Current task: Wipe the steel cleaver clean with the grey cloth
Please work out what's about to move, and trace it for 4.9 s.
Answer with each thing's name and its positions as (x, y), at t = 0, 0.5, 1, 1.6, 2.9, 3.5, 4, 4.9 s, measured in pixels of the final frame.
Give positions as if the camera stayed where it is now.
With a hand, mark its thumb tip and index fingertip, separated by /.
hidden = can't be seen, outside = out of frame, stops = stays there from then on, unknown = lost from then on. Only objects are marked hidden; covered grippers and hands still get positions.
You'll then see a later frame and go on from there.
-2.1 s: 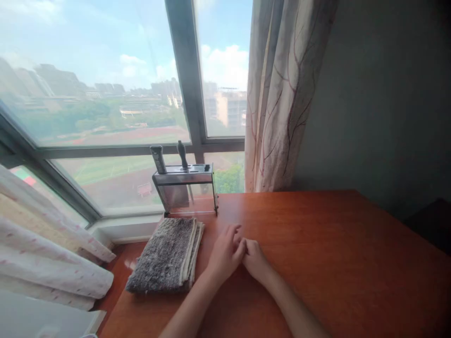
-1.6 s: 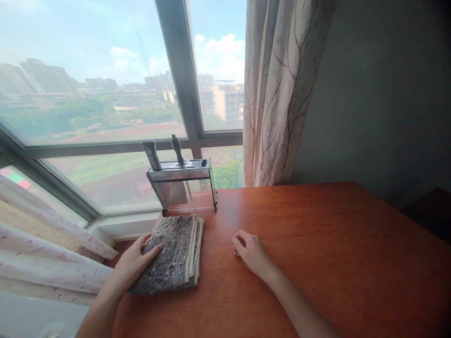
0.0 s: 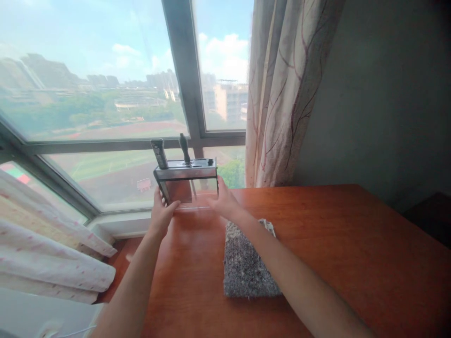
steel cleaver with black handle: (171, 180) (211, 181) (236, 178) (239, 177) hidden (252, 208) (258, 222) (233, 227)
clear and steel knife holder: (188, 185) (226, 185) (252, 185) stops
left hand: (181, 200)/(163, 184) (214, 206)/(202, 182) (236, 207)/(226, 183) (240, 150)/(234, 152) unknown

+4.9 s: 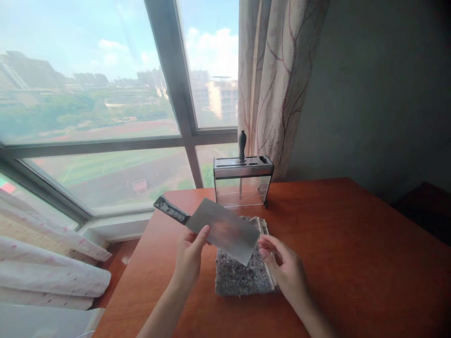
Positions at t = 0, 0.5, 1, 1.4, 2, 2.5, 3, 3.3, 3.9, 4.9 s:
folded grey cloth: (243, 269) (250, 255) (251, 251) (241, 247) (223, 267) (229, 273) (247, 268) (255, 267) (250, 263) (252, 245)
steel cleaver with black handle: (217, 228) (213, 245) (217, 261) (220, 252) (199, 227) (202, 234) (222, 230) (225, 235) (224, 238) (228, 250)
left hand: (211, 228)/(211, 226) (206, 233)/(209, 229) (208, 240)/(215, 237) (216, 236)/(220, 242) (212, 241)/(214, 242) (211, 238)/(218, 235) (223, 222)/(226, 228) (226, 225)/(230, 231) (222, 226)/(226, 233) (228, 231)/(225, 245)
right hand: (262, 248)/(261, 238) (250, 249)/(263, 224) (257, 238)/(259, 223) (244, 254)/(260, 211) (241, 254)/(226, 256) (231, 253)/(237, 221) (242, 253)/(237, 236) (248, 255)/(243, 237) (243, 251)/(240, 236) (249, 228)/(248, 222)

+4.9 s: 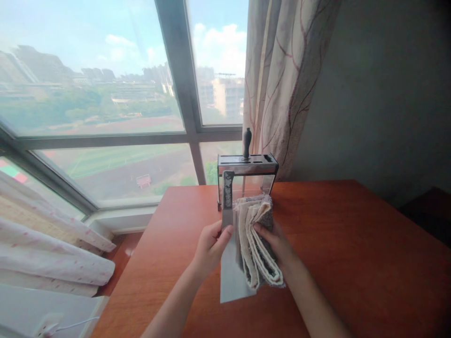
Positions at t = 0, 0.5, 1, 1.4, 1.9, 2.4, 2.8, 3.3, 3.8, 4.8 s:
folded grey cloth: (256, 241) (254, 264) (254, 234) (254, 257) (259, 224) (249, 224) (248, 227) (251, 221) (271, 225) (273, 229)
steel cleaver with black handle: (231, 245) (211, 223) (230, 242) (219, 232) (216, 210) (210, 207) (211, 209) (216, 210) (223, 213) (228, 217)
left hand: (232, 227)/(228, 240) (201, 210)/(208, 210) (231, 225)/(234, 233) (212, 216)/(216, 222) (211, 213)/(215, 211) (213, 215)/(216, 218) (220, 217)/(224, 213) (214, 215)/(217, 207) (221, 218)/(226, 213) (226, 220)/(233, 222)
right hand: (253, 225)/(251, 219) (244, 256)/(241, 236) (249, 222)/(249, 215) (245, 246)/(243, 232) (257, 236)/(265, 209) (250, 244)/(242, 215) (247, 244)/(233, 218) (253, 229)/(260, 203) (277, 210)/(270, 204) (278, 210)/(272, 209)

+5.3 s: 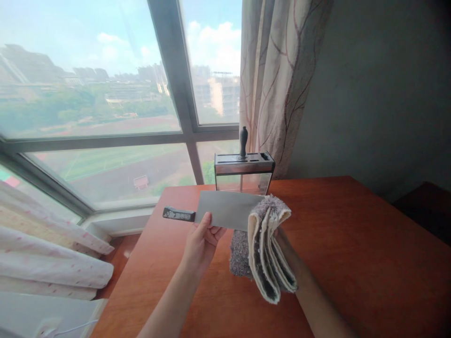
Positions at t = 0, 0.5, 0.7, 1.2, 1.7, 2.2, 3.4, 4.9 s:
folded grey cloth: (265, 247) (260, 247) (258, 247) (262, 246) (248, 265) (248, 237) (255, 226) (255, 237)
steel cleaver with black handle: (223, 210) (220, 213) (217, 210) (218, 228) (214, 234) (225, 252) (224, 256) (220, 252)
left hand: (211, 214)/(213, 219) (212, 215)/(219, 212) (210, 213)/(216, 209) (211, 222)/(216, 222) (208, 215)/(213, 219) (224, 225)/(226, 238) (222, 230)/(217, 245) (217, 227)/(208, 243)

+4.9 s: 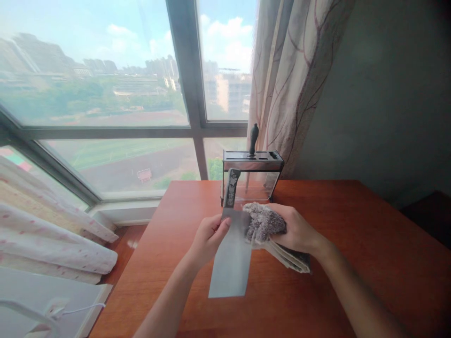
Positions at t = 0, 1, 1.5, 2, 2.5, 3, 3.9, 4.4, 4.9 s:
folded grey cloth: (269, 232) (272, 245) (275, 236) (266, 235) (255, 233) (261, 236) (261, 240) (267, 240) (242, 226)
steel cleaver with black handle: (233, 244) (232, 240) (240, 247) (237, 240) (235, 238) (235, 237) (232, 237) (226, 233) (219, 214)
left hand: (231, 220)/(221, 235) (223, 215)/(225, 226) (234, 219)/(233, 233) (231, 215)/(226, 231) (231, 218)/(232, 231) (228, 216)/(220, 232) (226, 213)/(221, 228) (215, 207)/(221, 215) (223, 211)/(224, 224)
right hand: (270, 233)/(254, 212) (273, 225)/(264, 215) (249, 219)/(243, 217) unknown

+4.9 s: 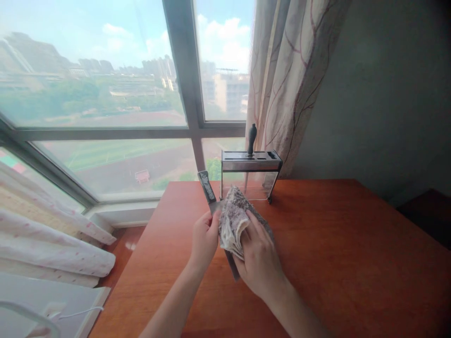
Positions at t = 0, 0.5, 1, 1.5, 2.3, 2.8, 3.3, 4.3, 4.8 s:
folded grey cloth: (241, 225) (249, 226) (260, 221) (250, 221) (272, 225) (267, 198) (247, 215) (262, 234) (273, 248)
steel cleaver with black handle: (218, 214) (220, 209) (224, 207) (219, 208) (244, 212) (242, 217) (237, 232) (245, 241) (227, 215)
left hand: (222, 211)/(223, 224) (215, 208)/(219, 206) (222, 210)/(226, 207) (231, 215)/(233, 215) (227, 164)/(230, 158) (223, 169)/(222, 166) (223, 172)/(222, 171) (237, 176)/(236, 174) (193, 167)/(196, 166)
right hand: (237, 247)/(232, 219) (255, 251)/(246, 225) (258, 242)/(257, 220) (251, 232)/(243, 214) (258, 232)/(256, 223) (266, 199)/(266, 187) (242, 211)/(244, 191) (251, 215)/(247, 205) (260, 232)/(255, 218)

